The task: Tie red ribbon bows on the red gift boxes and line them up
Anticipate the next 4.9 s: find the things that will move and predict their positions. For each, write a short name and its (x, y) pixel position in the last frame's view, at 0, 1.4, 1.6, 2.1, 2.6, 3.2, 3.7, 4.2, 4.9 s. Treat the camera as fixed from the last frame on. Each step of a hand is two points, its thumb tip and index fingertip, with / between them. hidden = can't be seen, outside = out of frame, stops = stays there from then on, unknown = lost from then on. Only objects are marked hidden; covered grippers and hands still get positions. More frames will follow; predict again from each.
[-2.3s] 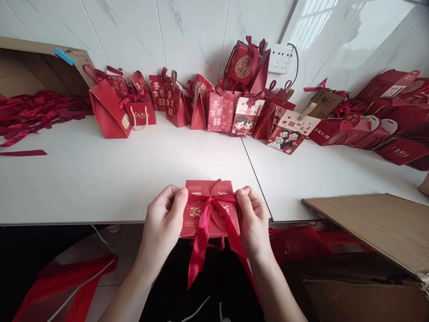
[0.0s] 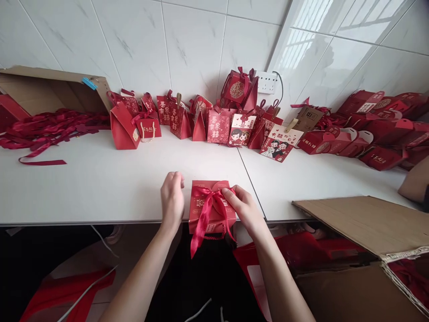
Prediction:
red gift box with gold lettering and ribbon bow: (211, 207) (211, 205) (211, 205) (210, 206) (211, 207) (233, 213) (242, 227) (386, 268) (270, 247)
left hand: (182, 175)/(184, 187) (200, 186)/(190, 195) (197, 188)/(191, 185) (195, 188)/(190, 189) (195, 189)/(190, 197) (226, 243)/(234, 261) (208, 203)/(202, 219) (253, 219)/(255, 205) (246, 229)/(256, 215)
right hand: (223, 187)/(232, 201) (227, 186)/(233, 202) (227, 186)/(233, 201) (231, 186)/(234, 204) (220, 233)/(232, 175) (231, 238)/(277, 199) (242, 253)/(298, 211) outside/(378, 236) (273, 267)/(322, 235)

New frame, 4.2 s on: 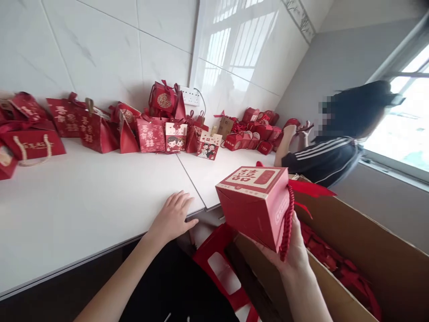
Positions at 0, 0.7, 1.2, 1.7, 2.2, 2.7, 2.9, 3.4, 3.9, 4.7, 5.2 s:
red gift box with gold lettering and ribbon bow: (255, 207) (198, 224) (174, 247) (168, 250) (185, 238) (188, 238) (186, 240) (189, 239) (200, 232) (218, 238) (235, 236)
left hand: (196, 214)/(197, 202) (178, 221)/(184, 206) (166, 251)/(166, 249) (161, 258)/(166, 251) (167, 237)/(173, 233) (165, 233)/(168, 237) (168, 233)/(168, 239) (167, 225)/(159, 226) (171, 227)/(167, 237) unknown
right hand: (290, 210)/(254, 193) (209, 242)/(225, 202) unknown

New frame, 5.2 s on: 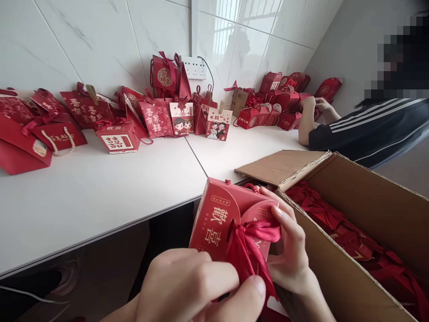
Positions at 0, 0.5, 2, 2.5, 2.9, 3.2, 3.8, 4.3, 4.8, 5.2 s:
red gift box with gold lettering and ribbon bow: (233, 225) (245, 222) (242, 225) (243, 219) (241, 217) (241, 216) (242, 223) (240, 219) stops
left hand: (236, 267)/(262, 283) (245, 261)/(279, 277) unknown
right hand: (240, 251)/(275, 209) (250, 248)/(287, 206) (246, 243)/(287, 213) (247, 238)/(281, 217) (245, 238)/(278, 212) (249, 234)/(277, 212) (245, 240)/(280, 212) (245, 242)/(276, 213) (247, 237)/(278, 209) (247, 239)/(276, 215)

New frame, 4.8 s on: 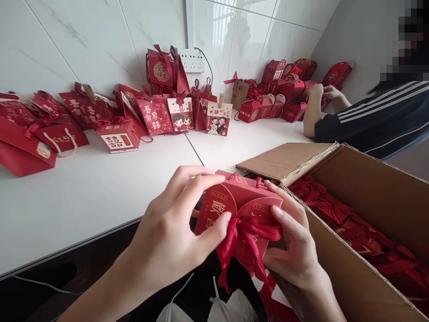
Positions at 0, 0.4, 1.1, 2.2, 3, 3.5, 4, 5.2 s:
red gift box with gold lettering and ribbon bow: (238, 219) (237, 216) (242, 223) (253, 216) (242, 212) (240, 213) (237, 217) (244, 218)
left hand: (219, 208)/(226, 180) (207, 202)/(223, 183) (207, 209)/(227, 185) (240, 251)/(262, 262) (217, 200)/(216, 197) (205, 205)/(212, 205) (207, 199)/(201, 207) (223, 216)/(221, 223)
right hand: (246, 235)/(277, 207) (247, 237)/(274, 214) (246, 240)/(280, 220) (251, 237)/(298, 213) (246, 225)/(275, 201) (247, 224)/(273, 198) (246, 230)/(270, 202) (248, 232)/(273, 199)

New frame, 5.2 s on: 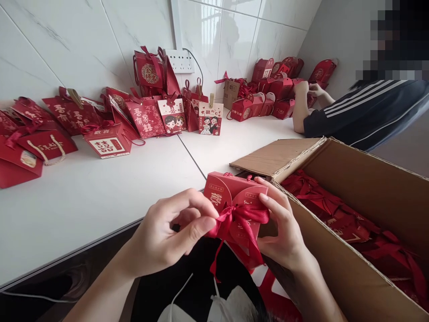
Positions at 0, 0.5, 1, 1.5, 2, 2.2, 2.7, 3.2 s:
red gift box with gold lettering and ribbon bow: (235, 215) (234, 217) (236, 216) (233, 217) (237, 215) (239, 215) (245, 219) (305, 212)
left hand: (212, 215)/(211, 221) (218, 209)/(214, 216) (217, 214)/(214, 225) (209, 206)/(213, 207) (203, 205)/(196, 208) (208, 212)/(205, 218) (264, 270)/(283, 272) (241, 181)/(240, 183)
right hand: (241, 228)/(260, 195) (240, 233)/(262, 198) (242, 228)/(264, 195) (242, 231)/(261, 200) (245, 229)/(270, 198) (245, 229)/(270, 197) (255, 233)/(288, 205) (303, 248)/(371, 203)

